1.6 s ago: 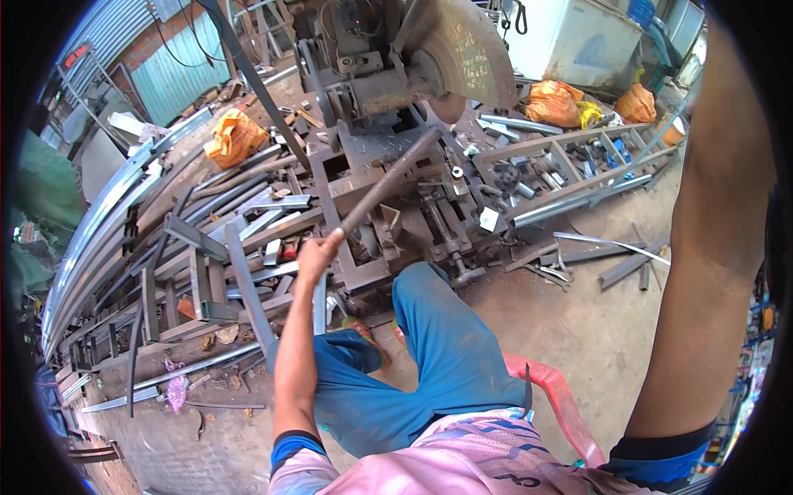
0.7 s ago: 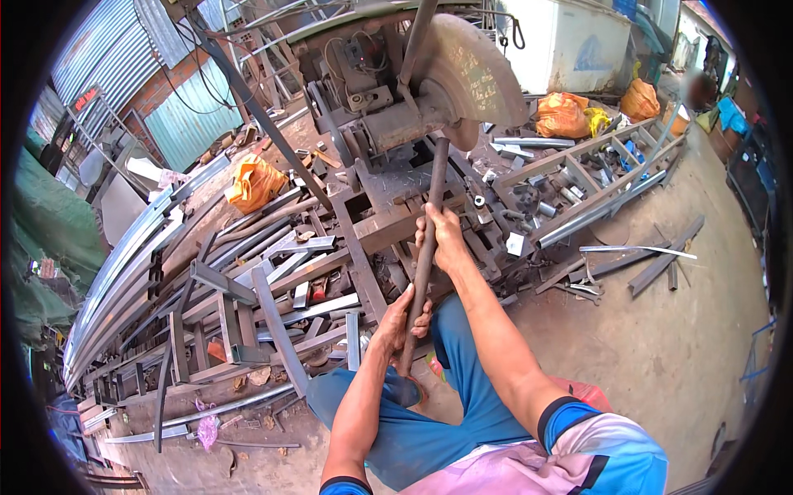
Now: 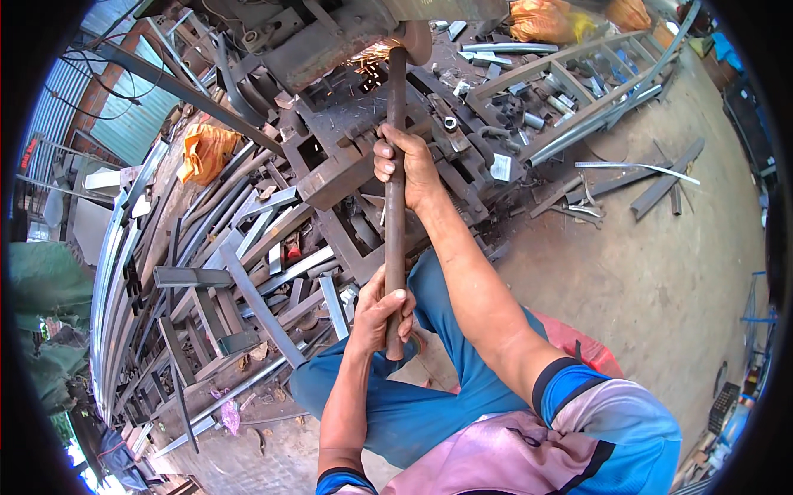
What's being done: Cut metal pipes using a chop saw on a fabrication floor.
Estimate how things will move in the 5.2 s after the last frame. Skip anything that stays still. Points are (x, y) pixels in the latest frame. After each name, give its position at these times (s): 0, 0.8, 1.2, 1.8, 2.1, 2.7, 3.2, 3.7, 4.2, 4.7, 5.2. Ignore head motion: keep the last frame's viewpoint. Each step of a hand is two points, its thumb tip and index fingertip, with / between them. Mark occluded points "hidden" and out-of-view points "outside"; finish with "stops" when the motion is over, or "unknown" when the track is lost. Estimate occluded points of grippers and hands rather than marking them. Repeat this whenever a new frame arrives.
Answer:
long rusty steel pipe: (395, 208) (390, 224) (390, 203) (388, 221) (394, 214) (381, 219) (408, 217) (379, 204) (375, 199) (364, 205) (363, 197)
left hand: (406, 291)/(409, 262) (400, 328)/(404, 272) (398, 304)/(369, 252) (399, 340)/(377, 252) (408, 324)/(380, 251) (393, 317)/(360, 252) (408, 327)/(379, 250) (325, 295)/(311, 279) (288, 277)/(277, 246) (283, 278)/(271, 245) (269, 247)/(271, 224)
right hand: (388, 126)/(383, 135) (395, 127)/(394, 135) (382, 130)/(384, 133) (393, 129)/(401, 141) (388, 135)/(396, 143) (381, 131)/(388, 142) (422, 132)/(424, 144) (421, 132)/(429, 151) (455, 128)/(458, 140) (452, 136)/(456, 142) (449, 132)/(454, 149)

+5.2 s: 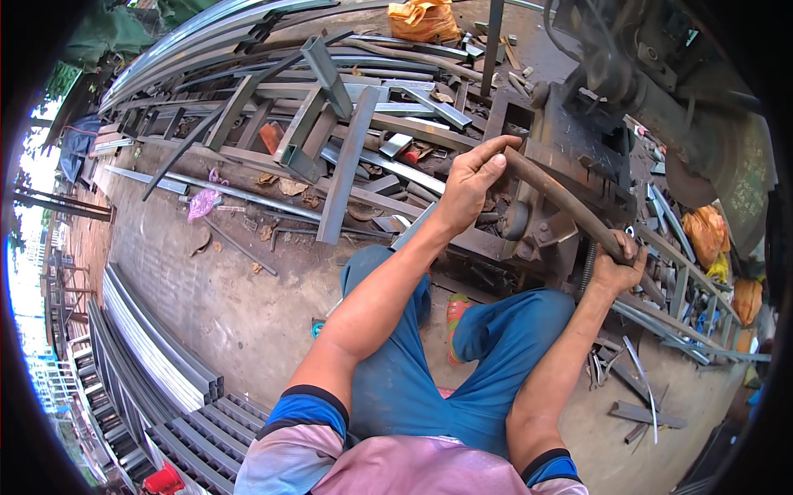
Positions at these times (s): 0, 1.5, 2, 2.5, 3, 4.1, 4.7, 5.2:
long rusty steel pipe: (582, 217) (621, 258) (592, 234) (568, 220) (576, 208) (544, 202) stops
left hand: (505, 159)/(517, 146) (546, 229)/(549, 230) (502, 199)/(513, 223) (493, 197)/(514, 207) (486, 191)/(509, 180) (466, 187)/(484, 177) (463, 195)/(477, 173) (469, 195)/(475, 174)
right hand: (645, 248)/(636, 258) (621, 231)/(609, 244) (586, 210)/(582, 228) (558, 203)/(555, 225) (597, 199)/(567, 189) (547, 184)/(520, 180) (547, 182)/(519, 180) (549, 185)/(524, 186)

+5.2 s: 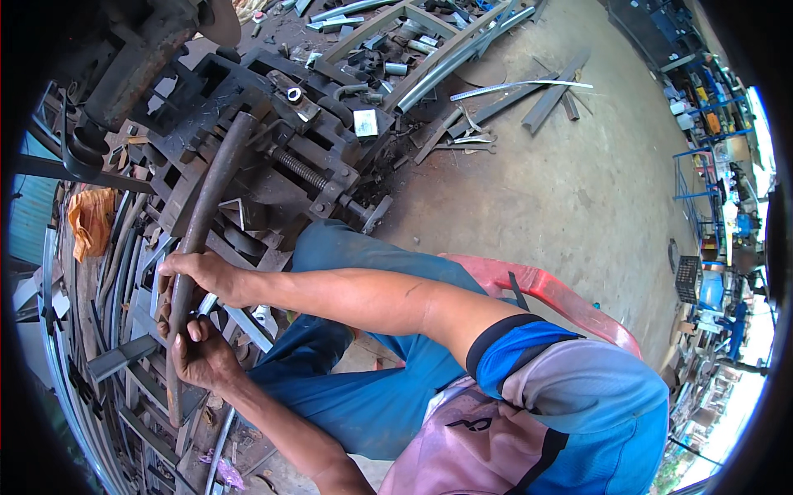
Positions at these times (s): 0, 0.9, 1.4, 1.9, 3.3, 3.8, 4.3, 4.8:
long rusty steel pipe: (191, 251) (192, 246) (174, 236) (181, 290) (211, 320) (214, 321) (235, 258) (210, 276)
short gray steel pipe: (447, 123) (447, 123) (447, 123) (447, 123) (451, 117) (436, 118) (419, 154) (448, 155)
left hand: (178, 337)/(164, 323) (176, 337)/(163, 320) (159, 317)/(158, 294) (156, 342)/(158, 322) (165, 331)/(168, 314) (169, 337)/(173, 320) (185, 292)/(188, 289) (175, 332)/(175, 322)
right hand: (163, 265)/(167, 288) (163, 262)/(164, 285) (160, 276)/(153, 262) (426, 147)/(421, 153) (437, 137)/(444, 130) (435, 141)/(436, 133) (426, 157)/(419, 160) (433, 163)/(438, 159)

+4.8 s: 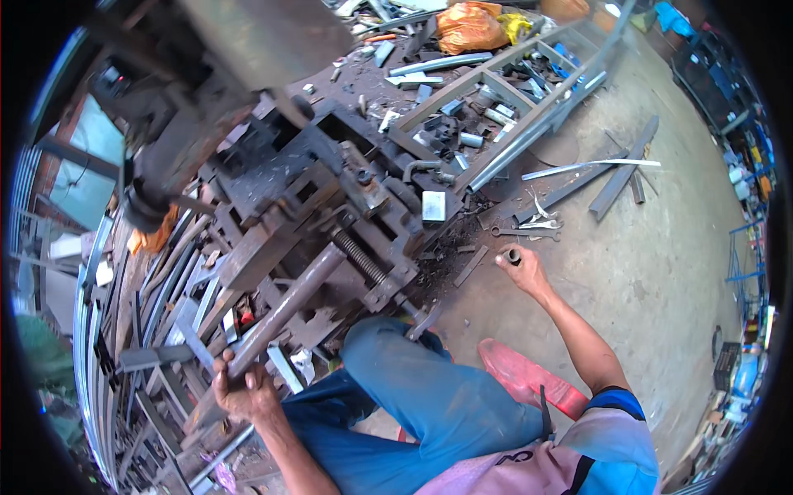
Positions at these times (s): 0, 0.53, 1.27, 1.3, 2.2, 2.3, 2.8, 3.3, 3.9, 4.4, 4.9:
long rusty steel pipe: (263, 334) (249, 356) (215, 372) (214, 371) (208, 401) (207, 402) (205, 398) (189, 348) (246, 334) (243, 357) (238, 361)
short gray steel pipe: (513, 257) (400, 242) (330, 295) (328, 299) (354, 353) (350, 352) (347, 373) stops
left hand: (220, 372)/(221, 365) (204, 387)/(207, 381) (192, 397)/(196, 392) (191, 396)/(196, 393) (191, 397)/(196, 397) (191, 398)/(195, 398) (189, 390)/(194, 391) (208, 366)/(215, 370) (236, 368)/(235, 363) (273, 332)/(274, 332) (274, 331)/(269, 336)
right hand: (498, 260)/(503, 254) (448, 228)/(410, 242) (351, 291)/(334, 304) (335, 305)/(324, 311) (343, 373)/(330, 363) (340, 374)/(329, 364) (319, 363)/(316, 352) (277, 371)/(252, 347) (235, 335)/(252, 342) (233, 359)/(251, 353) (231, 383)/(246, 371)

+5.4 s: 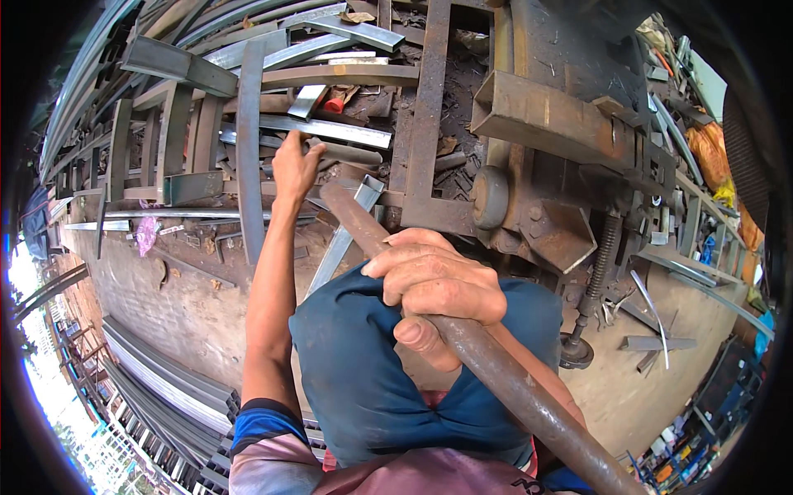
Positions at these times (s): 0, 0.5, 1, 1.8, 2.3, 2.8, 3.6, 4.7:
long rusty steel pipe: (465, 334) (448, 329) (492, 287) (507, 253) (480, 300) (484, 304) (476, 319) (588, 257)
short dusty gray steel pipe: (343, 152) (330, 136) (293, 155) (275, 180) (276, 184) (257, 180) (255, 184) (239, 133)
left hand: (321, 146)/(304, 141) (275, 162)/(282, 161) (268, 176)/(283, 167) (229, 174)/(246, 168) (231, 171)/(241, 166) (192, 156)/(203, 150) (203, 168)/(211, 164) (186, 145)/(195, 146)
right hand: (386, 337)/(404, 311) (392, 358)/(402, 313) (460, 314)/(453, 266) (496, 239)/(477, 231) (452, 296)/(443, 278) (451, 299)/(441, 287) (444, 333)/(439, 307) (588, 255)/(574, 210)

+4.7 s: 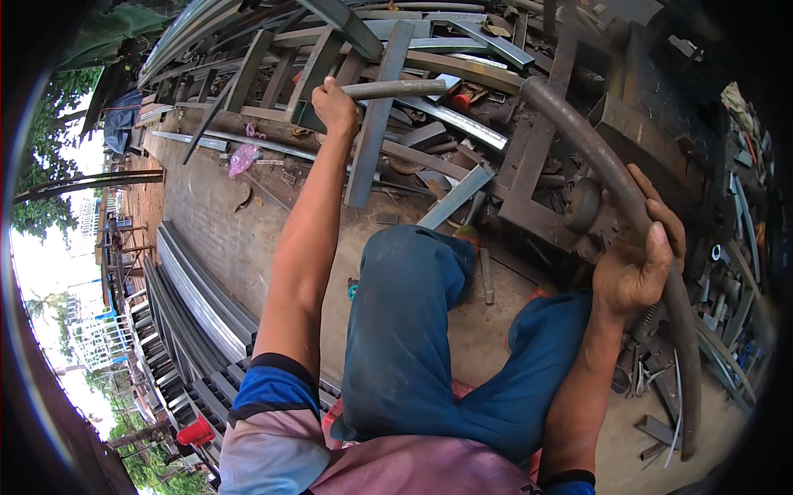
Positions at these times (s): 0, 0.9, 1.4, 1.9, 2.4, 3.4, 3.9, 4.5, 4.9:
long rusty steel pipe: (654, 235) (661, 186) (648, 157) (655, 172) (658, 178) (646, 196) (632, 262) (667, 263) (675, 261)
short dusty gray steel pipe: (388, 89) (495, 106) (495, 106) (495, 106) (489, 105) (384, 122) (342, 149) (419, 199) (414, 152)
left hand: (336, 82)/(342, 86) (571, 199)/(571, 196) (572, 180)/(568, 170) (586, 160)/(579, 150) (485, 126)/(473, 125) (389, 135)/(410, 131) (396, 92)/(442, 100) (499, 163)/(499, 134) (458, 130)/(471, 109)
right hand: (655, 232)/(648, 195) (689, 238)/(676, 186) (689, 219)/(667, 164) (689, 222)/(665, 162) (690, 223)/(672, 165) (658, 196)/(645, 164) (624, 197)/(619, 170) (670, 212)/(661, 181) (679, 219)/(670, 189)

